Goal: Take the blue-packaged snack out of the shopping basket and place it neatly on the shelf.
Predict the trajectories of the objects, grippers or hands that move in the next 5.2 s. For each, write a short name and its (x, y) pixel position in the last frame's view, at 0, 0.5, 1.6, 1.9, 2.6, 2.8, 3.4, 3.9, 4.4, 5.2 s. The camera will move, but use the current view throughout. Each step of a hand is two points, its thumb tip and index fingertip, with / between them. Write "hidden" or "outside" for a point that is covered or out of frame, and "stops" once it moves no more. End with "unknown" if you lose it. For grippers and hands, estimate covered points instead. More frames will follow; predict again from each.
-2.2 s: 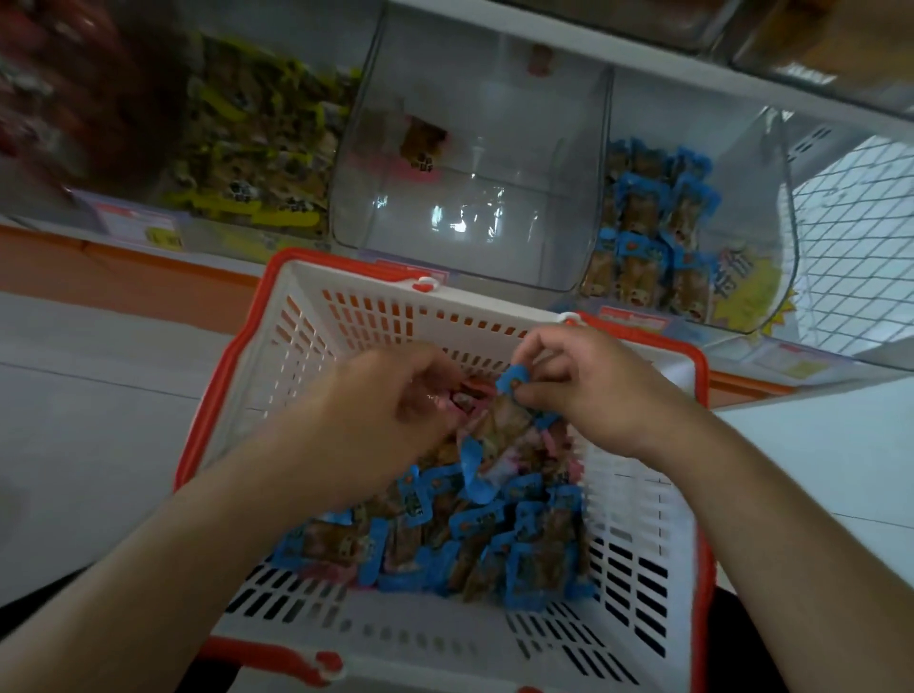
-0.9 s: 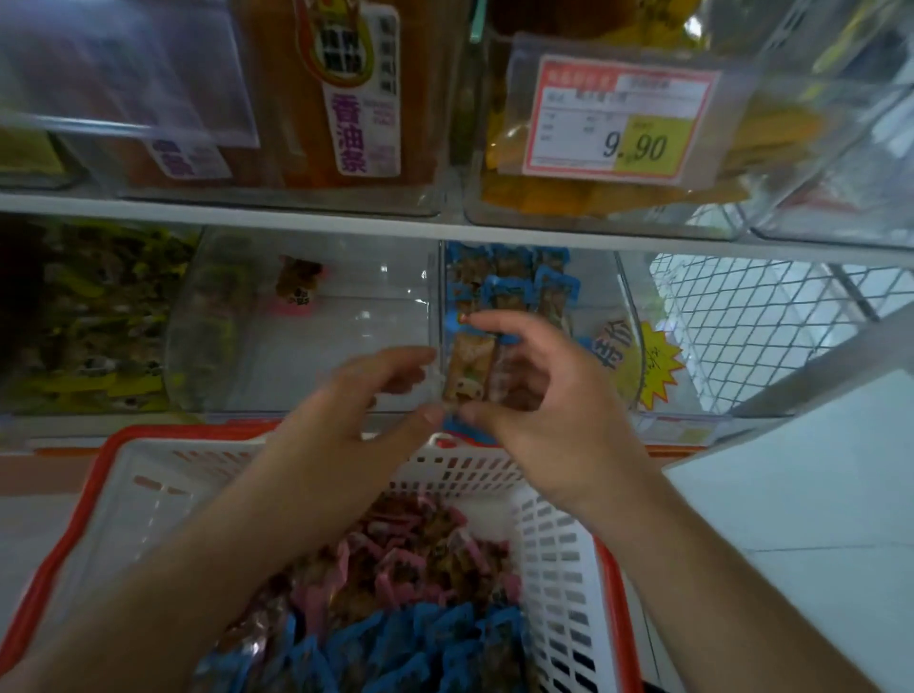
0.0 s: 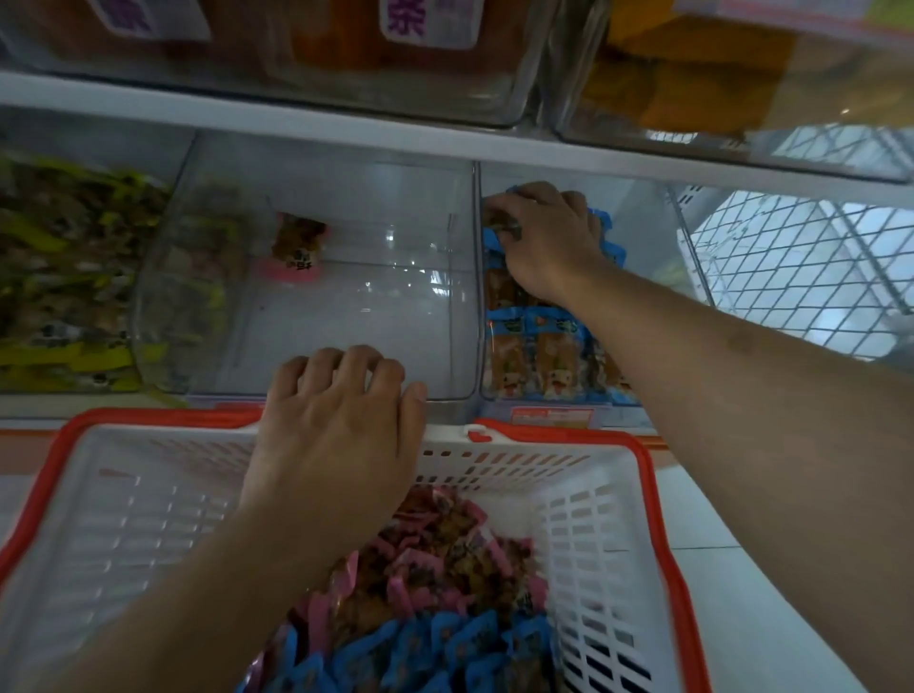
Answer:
blue-edged snack packet: hidden hidden (279, 633) (383, 555) (572, 289) (553, 242) (552, 227) stops
left hand: (409, 388)/(387, 399) (290, 437)/(325, 371) (204, 579)/(233, 516) (353, 648)/(341, 467) (588, 322)/(579, 292) (555, 257)/(541, 233) (535, 243)/(532, 204) (510, 413)/(541, 380) (149, 665)/(154, 566) (331, 683)/(335, 499)
right hand: (503, 226)/(487, 196) (538, 340)/(532, 316) (294, 617)/(242, 593) (362, 495)/(373, 456) (705, 418)/(727, 376) (689, 438)/(711, 391) (677, 440)/(710, 372) (658, 430)/(698, 366) outside/(310, 631) (365, 505)/(352, 502)

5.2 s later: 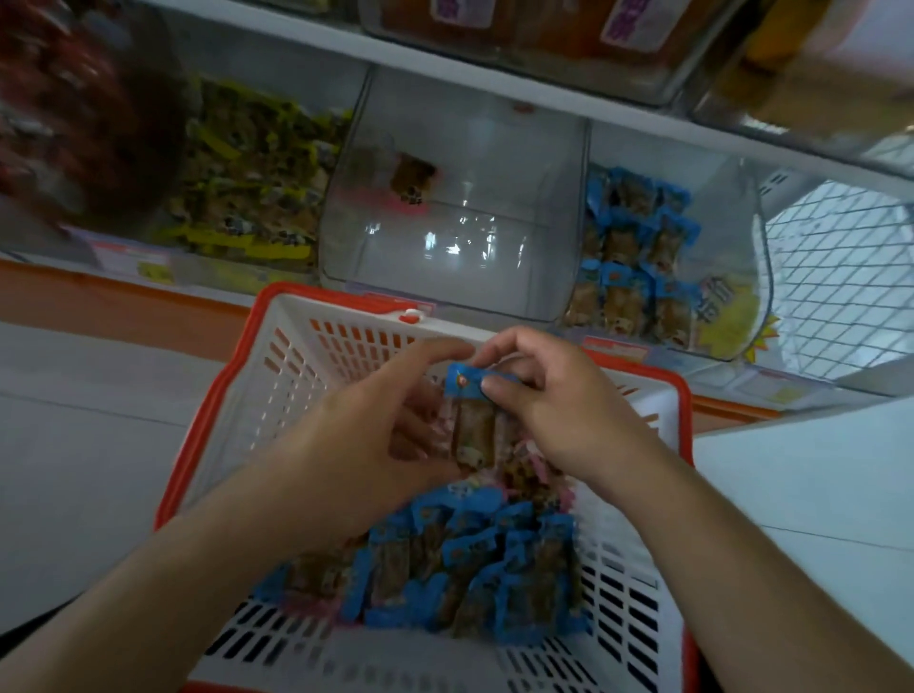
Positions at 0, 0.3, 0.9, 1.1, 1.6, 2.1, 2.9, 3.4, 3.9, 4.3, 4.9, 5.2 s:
blue-edged snack packet: (476, 433) (493, 424) (679, 221) (677, 199) stops
blue-edged snack packet: hidden hidden hidden hidden hidden hidden hidden (471, 470) (477, 389) (511, 365) (613, 231) (591, 236)
left hand: (457, 472)/(480, 353) (496, 485)/(517, 360) (723, 246)/(701, 201) (722, 208)/(671, 178) (706, 217)/(689, 172) (677, 268)/(703, 254) (283, 477)/(255, 441) (472, 465)/(463, 402) (455, 383)/(451, 338) (485, 386)/(497, 355) (433, 397)/(422, 297) (442, 385)/(430, 283)
right hand: (480, 374)/(476, 367) (524, 357)/(521, 354) (750, 397)/(775, 348) (737, 392)/(773, 343) (729, 381)/(772, 338) (740, 364)/(762, 334) (469, 565)/(468, 541) (477, 429)/(467, 406) (482, 412)/(480, 366) (501, 399)/(516, 330) (604, 244)/(636, 191) (583, 249)/(601, 204)

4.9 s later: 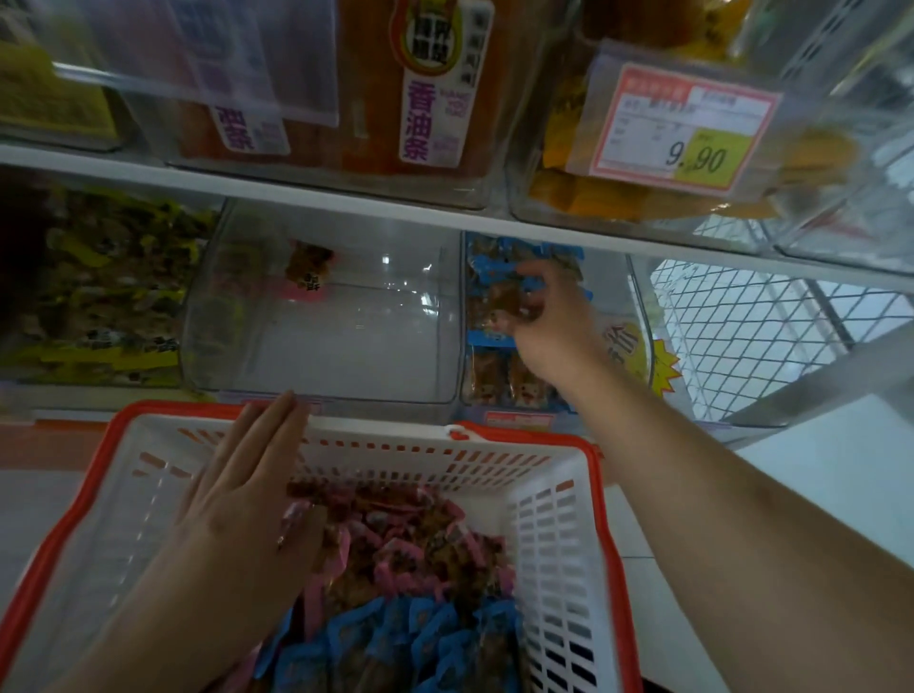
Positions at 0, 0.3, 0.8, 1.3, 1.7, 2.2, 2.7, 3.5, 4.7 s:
blue-edged snack packet: (503, 302) (487, 306) (485, 316) stops
blue-edged snack packet: hidden hidden hidden hidden (271, 566) (438, 540) (536, 329) (529, 309) (529, 306)
left hand: (324, 508)/(302, 399) (331, 495)/(301, 387) (107, 495)/(108, 405) (44, 591)/(50, 545) (189, 536)/(186, 473) (427, 631)/(437, 478) (557, 359)/(552, 277) (533, 331)/(531, 276) (160, 542)/(146, 477)
right hand: (495, 316)/(516, 264) (480, 320)/(491, 275) (404, 474)/(380, 466) (131, 670)/(168, 612) (268, 535)/(257, 499) (432, 464)/(444, 451) (664, 394)/(679, 370) (648, 409)/(669, 383) (365, 618)/(370, 602)

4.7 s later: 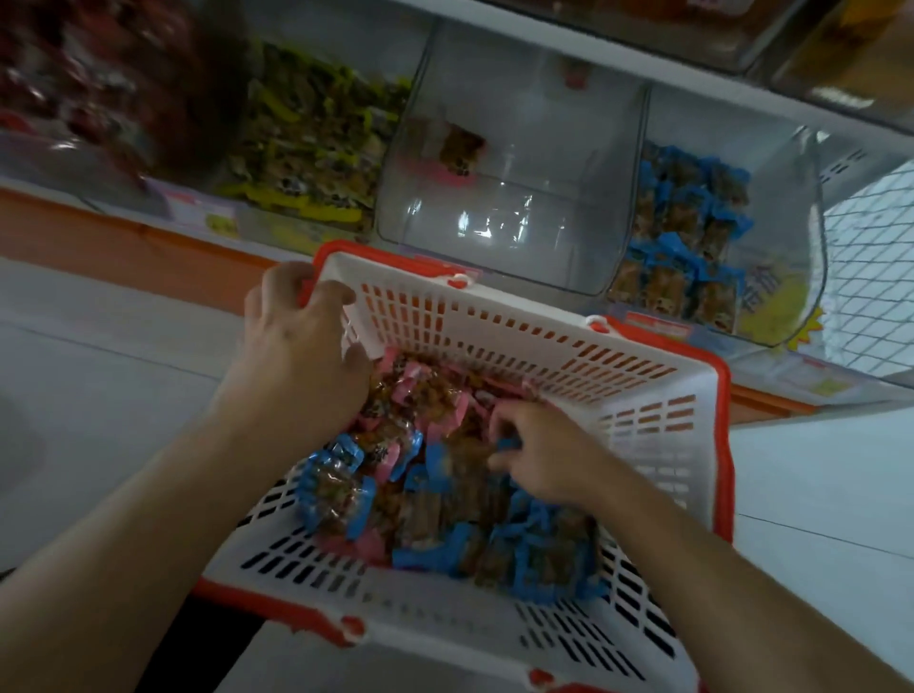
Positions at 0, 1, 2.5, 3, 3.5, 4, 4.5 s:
blue-edged snack packet: (468, 464) (540, 393) (722, 239) stops
blue-edged snack packet: hidden hidden hidden hidden hidden (474, 436) (567, 320)
left hand: (361, 349)/(350, 298) (526, 421)/(571, 319) (740, 257)/(754, 221) (346, 386)/(280, 306) (364, 366)/(298, 308) (418, 331)/(419, 299) (532, 378)/(532, 342)
right hand: (485, 460)/(493, 449) (577, 304)/(578, 324) (787, 361)/(825, 323) (541, 485)/(519, 460) (458, 510)/(461, 423) (475, 417)/(483, 408) (540, 339)/(576, 273)

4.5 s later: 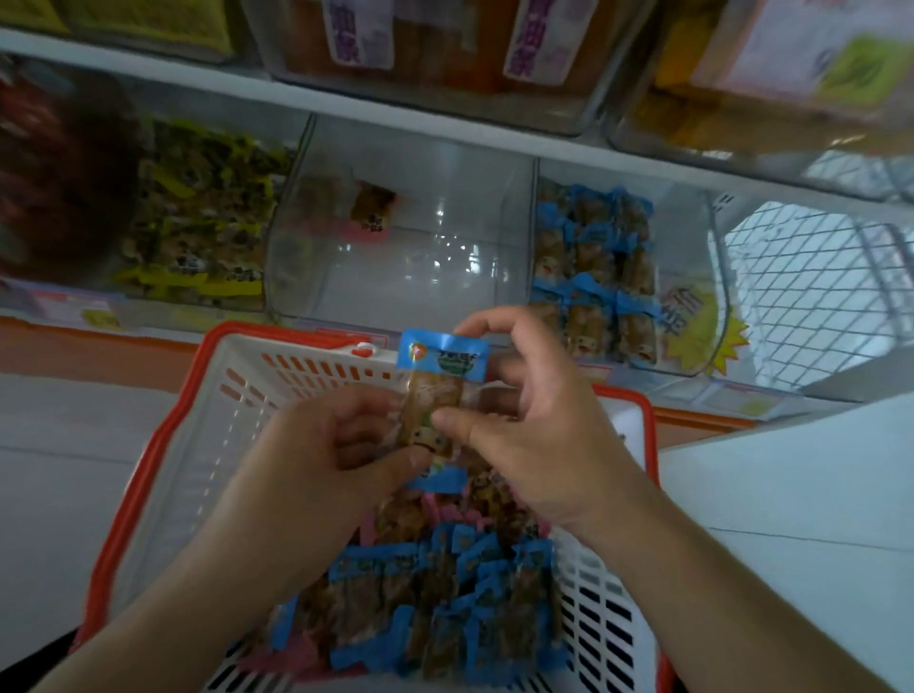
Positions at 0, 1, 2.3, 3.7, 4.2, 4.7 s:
blue-edged snack packet: (433, 410) (548, 309) stops
blue-edged snack packet: hidden hidden (282, 547) (596, 316) (605, 324) (593, 324)
left hand: (431, 459)/(425, 420) (397, 423)/(389, 323) (186, 376)/(189, 342) (602, 335)/(607, 263) (611, 334)/(616, 273) (254, 458)/(231, 351)
right hand: (431, 417)/(458, 344) (564, 319)/(558, 298) (290, 530)/(288, 528) (696, 386)/(736, 363) (692, 386)/(729, 364) (492, 472)/(486, 464)

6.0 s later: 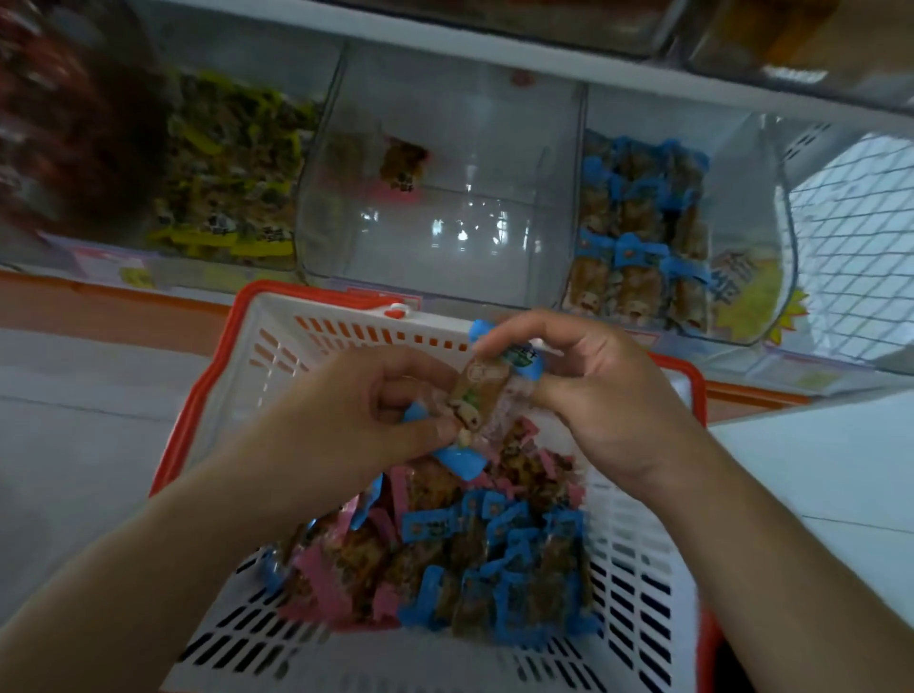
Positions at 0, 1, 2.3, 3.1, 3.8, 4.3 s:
blue-edged snack packet: (478, 396) (718, 275) (693, 301) stops
blue-edged snack packet: hidden hidden hidden (468, 438) (527, 317) (628, 156)
left hand: (455, 426)/(466, 385) (743, 304)/(770, 237) (278, 449)/(266, 371) (382, 385)/(384, 352) (450, 354)/(459, 297) (426, 389)/(421, 289)
right hand: (509, 395)/(484, 359) (833, 344)/(875, 292) (542, 521)/(503, 491) (480, 371)/(481, 375) (510, 348)/(536, 286) (598, 174)/(635, 140)

